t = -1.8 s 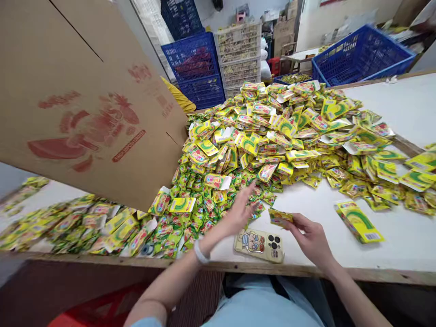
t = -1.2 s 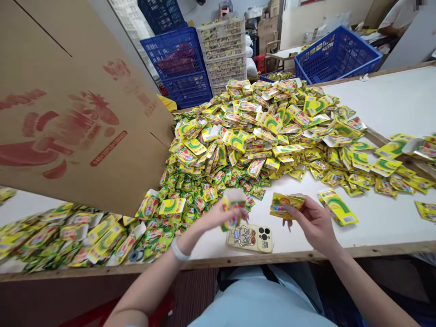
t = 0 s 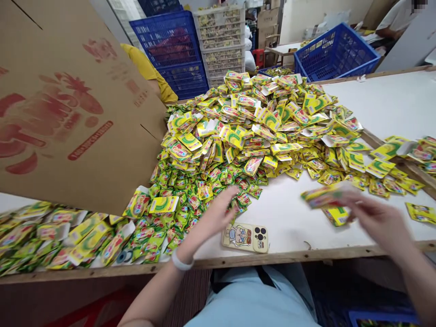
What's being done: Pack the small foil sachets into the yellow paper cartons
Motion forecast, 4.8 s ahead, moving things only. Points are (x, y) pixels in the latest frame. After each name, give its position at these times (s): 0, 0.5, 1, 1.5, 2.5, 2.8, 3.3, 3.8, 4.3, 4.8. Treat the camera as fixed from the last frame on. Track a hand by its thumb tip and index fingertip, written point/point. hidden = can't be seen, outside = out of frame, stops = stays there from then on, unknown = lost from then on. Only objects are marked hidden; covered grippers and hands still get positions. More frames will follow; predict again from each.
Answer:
yellow paper carton: hidden hidden hidden hidden (249, 230) (253, 232) (265, 231) (412, 175) hidden hidden
bunch of foil sachets: hidden (217, 189) (243, 202) (266, 204) (256, 222) (260, 219) hidden hidden hidden hidden
left hand: (236, 210)/(241, 192) (214, 192)/(213, 182) (243, 205)/(245, 204) (199, 213)/(199, 193) (265, 246)/(261, 218) (263, 252)/(265, 228) (271, 252)/(276, 217) (282, 196)/(292, 184) (269, 179)/(270, 177) (272, 186)/(273, 190)
right hand: (346, 200)/(337, 200) (258, 194)/(255, 193) (252, 207)/(252, 211) (263, 213)/(259, 204) (261, 223)/(254, 224) (268, 224)/(263, 225) (270, 230)/(270, 241) (410, 185)/(419, 177) (299, 174)/(299, 177) (297, 196)/(294, 198)

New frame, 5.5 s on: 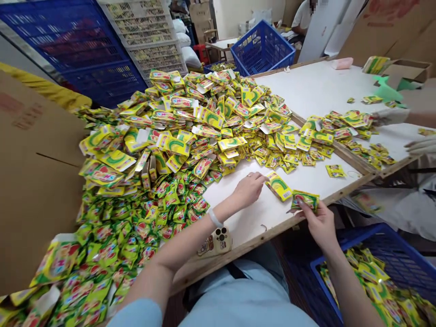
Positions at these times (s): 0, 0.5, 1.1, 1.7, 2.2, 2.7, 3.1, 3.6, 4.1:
yellow paper carton: (279, 186) (260, 202) (228, 228) (231, 235) (336, 123) hidden hidden hidden hidden
yellow paper carton: (202, 168) (202, 168) (202, 168) (202, 168) (202, 168) (202, 168) (202, 168) (204, 165) (210, 179)
bunch of foil sachets: (305, 200) (260, 198) (230, 205) hidden hidden hidden hidden hidden hidden
bunch of foil sachets: hidden hidden hidden hidden hidden (229, 185) (218, 196) (248, 202) (259, 190)
right hand: (296, 201)/(294, 197) (257, 203)/(255, 195) (227, 210)/(228, 211) (237, 237)/(232, 242) (257, 168)/(255, 163) (227, 183)/(228, 188) (218, 196)/(227, 190) (253, 205)/(249, 206) (257, 194)/(255, 190)

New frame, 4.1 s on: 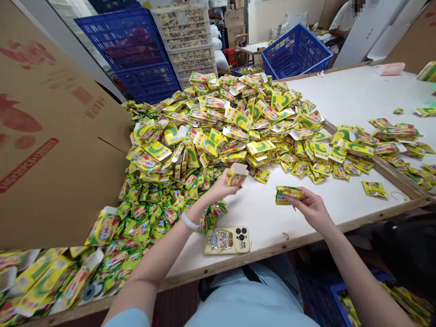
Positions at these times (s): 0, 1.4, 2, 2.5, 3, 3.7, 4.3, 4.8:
yellow paper carton: (236, 176) (341, 154) hidden hidden hidden hidden hidden hidden
yellow paper carton: hidden hidden hidden hidden (237, 159) (230, 204) (245, 222) (256, 228)
bunch of foil sachets: hidden hidden (242, 186) (250, 193) (263, 207) (259, 222) (257, 215) hidden
left hand: (243, 188)/(240, 176) (231, 186)/(236, 173) (234, 192)/(236, 194) (246, 197)/(241, 202) (235, 156)/(236, 161) (241, 199)/(244, 201) (263, 245)/(255, 232) (270, 254)/(278, 221)
right hand: (286, 198)/(284, 194) (326, 162)/(337, 157) (252, 187)/(248, 189) (258, 198)/(250, 192) (272, 211)/(261, 206) (259, 226)/(250, 219) (258, 219)/(250, 219) (266, 239)/(265, 248)

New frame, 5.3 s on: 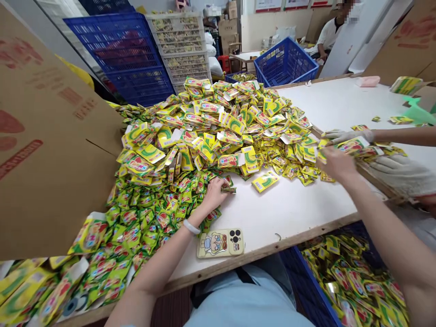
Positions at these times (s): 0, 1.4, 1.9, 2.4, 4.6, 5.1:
yellow paper carton: (265, 182) (266, 177) (251, 207) (249, 214) hidden hidden
bunch of foil sachets: (229, 190) (283, 210) (264, 194) hidden hidden hidden
left hand: (232, 192)/(229, 188) (273, 184)/(270, 177) (265, 223)/(259, 208) (258, 232)/(258, 210) (195, 195)/(193, 187) (199, 193)/(198, 186)
right hand: (317, 157)/(318, 152) (296, 211)/(289, 213) (263, 201)/(269, 201) (260, 214)/(257, 215) unknown

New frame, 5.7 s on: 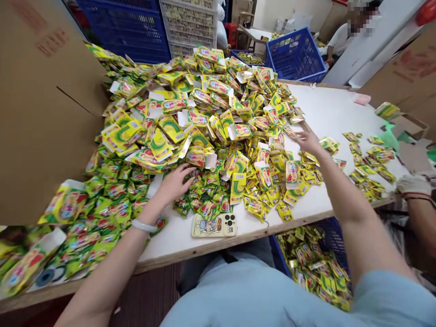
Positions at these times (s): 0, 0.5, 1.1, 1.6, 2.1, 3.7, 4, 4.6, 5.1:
yellow paper carton: (238, 186) (238, 186) (238, 186) (238, 186) (240, 192) hidden (312, 160) stops
bunch of foil sachets: hidden hidden (253, 223) (258, 210) (289, 194) hidden hidden hidden hidden
bunch of foil sachets: hidden hidden hidden hidden hidden hidden hidden (234, 202) (260, 201)
left hand: (193, 177)/(195, 168) (227, 215)/(224, 199) (231, 225)/(228, 219) (242, 215)/(241, 201) (252, 200)/(253, 200) (244, 206)/(243, 192) (224, 196)/(224, 190) (224, 200)/(225, 202) (229, 181)/(237, 172)
right hand: (290, 137)/(292, 136) (272, 200)/(273, 192) (254, 223)/(251, 224) (254, 218)/(251, 213) (287, 197)/(286, 192) unknown

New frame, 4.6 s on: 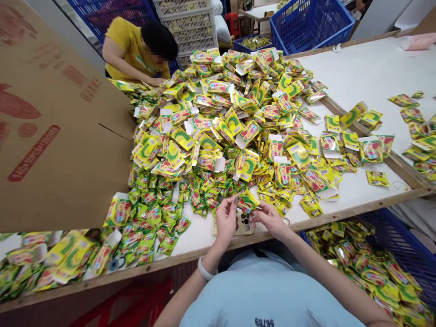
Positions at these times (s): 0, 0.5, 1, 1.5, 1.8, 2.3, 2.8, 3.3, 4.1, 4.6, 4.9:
yellow paper carton: (246, 164) (246, 164) (237, 185) (253, 218) (259, 231) (374, 149) hidden hidden hidden hidden hidden
yellow paper carton: hidden hidden hidden hidden hidden hidden hidden hidden (247, 193) (256, 217) (264, 229)
bunch of foil sachets: (246, 201) (274, 198) (290, 189) (261, 215) hidden hidden hidden hidden hidden hidden hidden
bunch of foil sachets: hidden hidden hidden hidden hidden hidden (285, 198) (282, 204) (288, 201) (266, 208) hidden
left hand: (235, 199)/(238, 201) (237, 180)/(244, 171) (246, 189)/(245, 176) (266, 234)/(251, 186) (272, 251)/(258, 202) (245, 203)/(250, 190) (254, 201)/(253, 206) (265, 201)/(265, 199) (261, 199)/(264, 197) (270, 229)/(268, 216) (275, 251)/(272, 224)
right hand: (253, 211)/(251, 211) (271, 204)/(267, 200) (286, 195)/(284, 188) (266, 217)/(260, 219) (268, 230)/(271, 242) (351, 167)/(357, 158) (283, 206)/(280, 203) (281, 208)/(280, 202) (283, 210)/(279, 204) (274, 210)/(263, 210) (278, 228)/(277, 237)

